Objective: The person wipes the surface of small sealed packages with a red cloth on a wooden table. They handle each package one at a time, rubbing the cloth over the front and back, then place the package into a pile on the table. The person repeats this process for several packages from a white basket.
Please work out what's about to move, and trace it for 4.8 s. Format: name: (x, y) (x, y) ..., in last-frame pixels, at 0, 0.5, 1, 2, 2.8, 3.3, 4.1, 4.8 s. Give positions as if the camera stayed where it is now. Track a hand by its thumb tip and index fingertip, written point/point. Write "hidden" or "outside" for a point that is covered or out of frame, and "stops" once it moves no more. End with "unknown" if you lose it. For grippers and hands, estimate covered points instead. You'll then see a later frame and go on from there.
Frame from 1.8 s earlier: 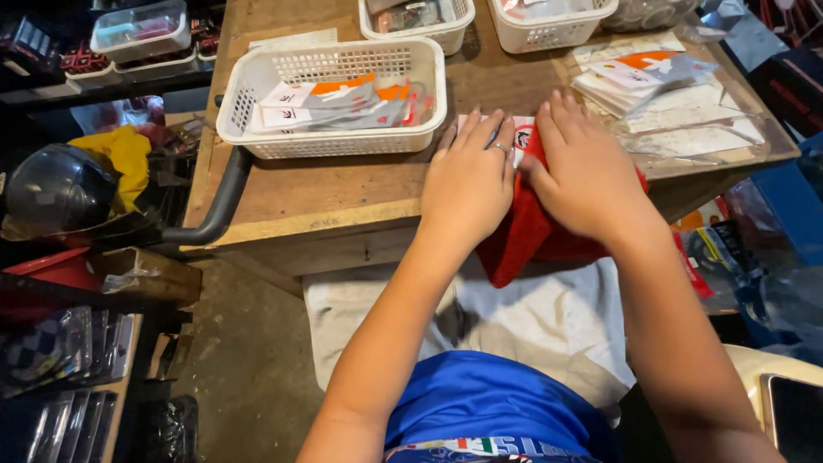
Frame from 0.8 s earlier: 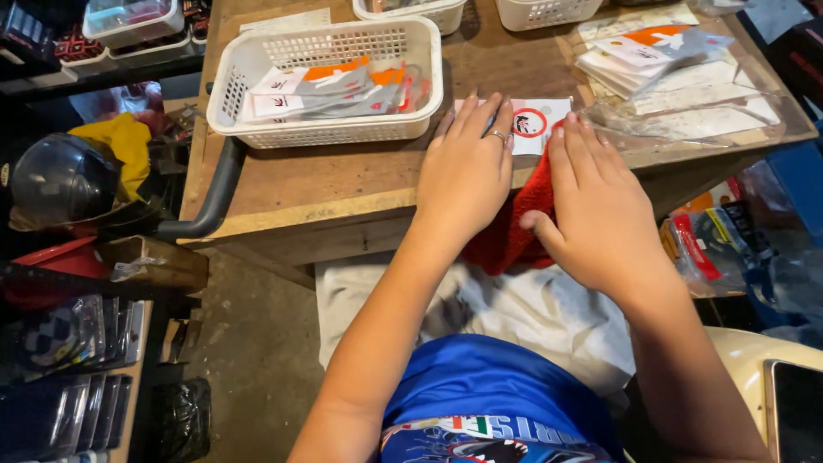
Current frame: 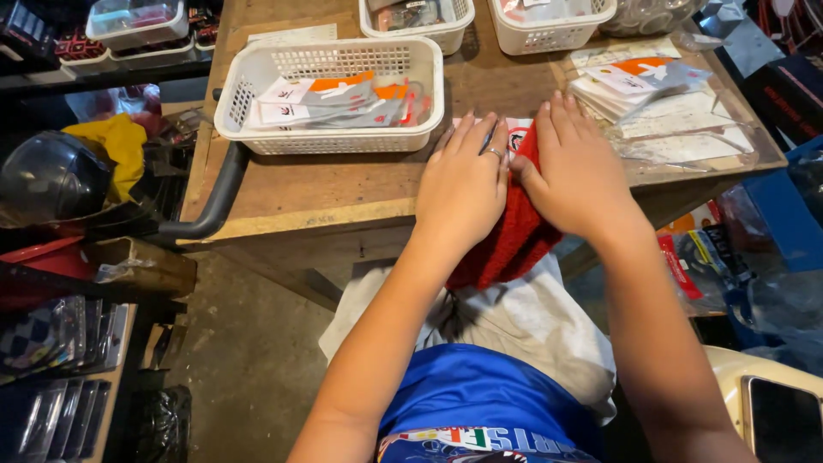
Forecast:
red cloth: (519, 219) (513, 237) (513, 241) (511, 251) (514, 245) (516, 246) (513, 240) (532, 213)
white and orange sealed package with red ring logo: (513, 136) (515, 140) (510, 144) (511, 145) (509, 143) (509, 146) (508, 143) (496, 139)
left hand: (504, 163)/(500, 124) (502, 160)/(500, 122) (501, 163)/(502, 125) (500, 163)/(497, 125) (504, 166)/(500, 122) (505, 172)/(503, 124) (500, 167)/(488, 99) (503, 168)/(489, 123)
right hand: (519, 160)/(548, 106) (515, 191)/(548, 128) (511, 184)/(546, 121) (514, 226)/(548, 152) (514, 192)/(550, 125) (511, 193)/(549, 126) (513, 180)/(536, 126) (496, 132)/(518, 85)

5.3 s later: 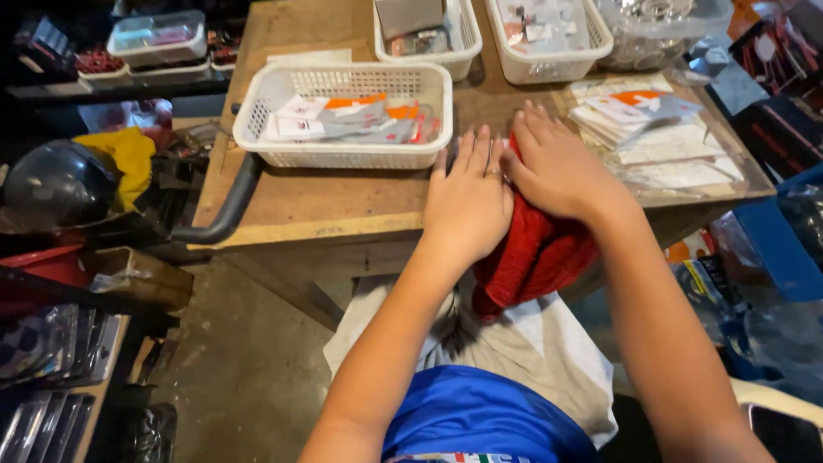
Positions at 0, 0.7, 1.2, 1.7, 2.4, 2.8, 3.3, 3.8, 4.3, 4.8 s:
red cloth: (534, 234) (535, 234) (523, 250) (523, 256) (531, 242) (531, 268) (703, 215) (583, 208) (578, 218) (558, 216)
white and orange sealed package with red ring logo: (502, 153) (505, 148) (507, 152) (508, 157) (515, 160) (521, 163) (514, 162) (498, 164) (469, 163) (473, 159)
left hand: (504, 186)/(495, 143) (502, 180)/(492, 138) (500, 184)/(495, 138) (498, 183)/(492, 138) (501, 183)/(495, 141) (505, 184)/(512, 133) (546, 241)/(541, 187) (512, 206)/(498, 208) (490, 195)/(491, 132) (490, 220)/(504, 174)
right hand: (505, 159)/(522, 119) (505, 159)/(521, 113) (505, 182)/(522, 132) (509, 195)/(521, 141) (505, 158)/(521, 114) (540, 217)/(553, 165) (818, 141)/outside (536, 211)/(520, 164) (496, 158)/(472, 128) (508, 161)/(479, 133)

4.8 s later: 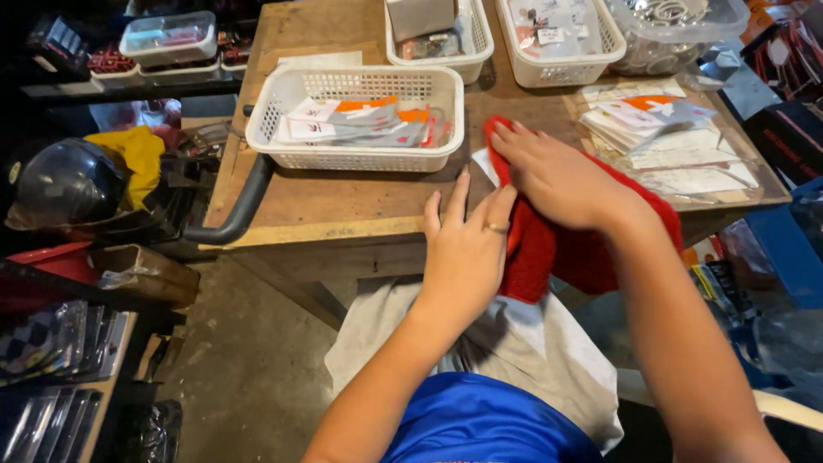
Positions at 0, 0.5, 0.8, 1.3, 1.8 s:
red cloth: (572, 225) (580, 234) (601, 256) (624, 238) (561, 230)
white and orange sealed package with red ring logo: (487, 166) (518, 186) (543, 216) (540, 194) (507, 184)
left hand: (503, 228)/(519, 182) (516, 244)/(516, 191) (528, 241)/(545, 219) (524, 175)/(517, 142) (504, 202)/(514, 180)
right hand: (523, 168)/(493, 139) (575, 238)/(578, 171) (622, 229)/(622, 212) (670, 194)/(644, 143) (536, 187)/(518, 148)

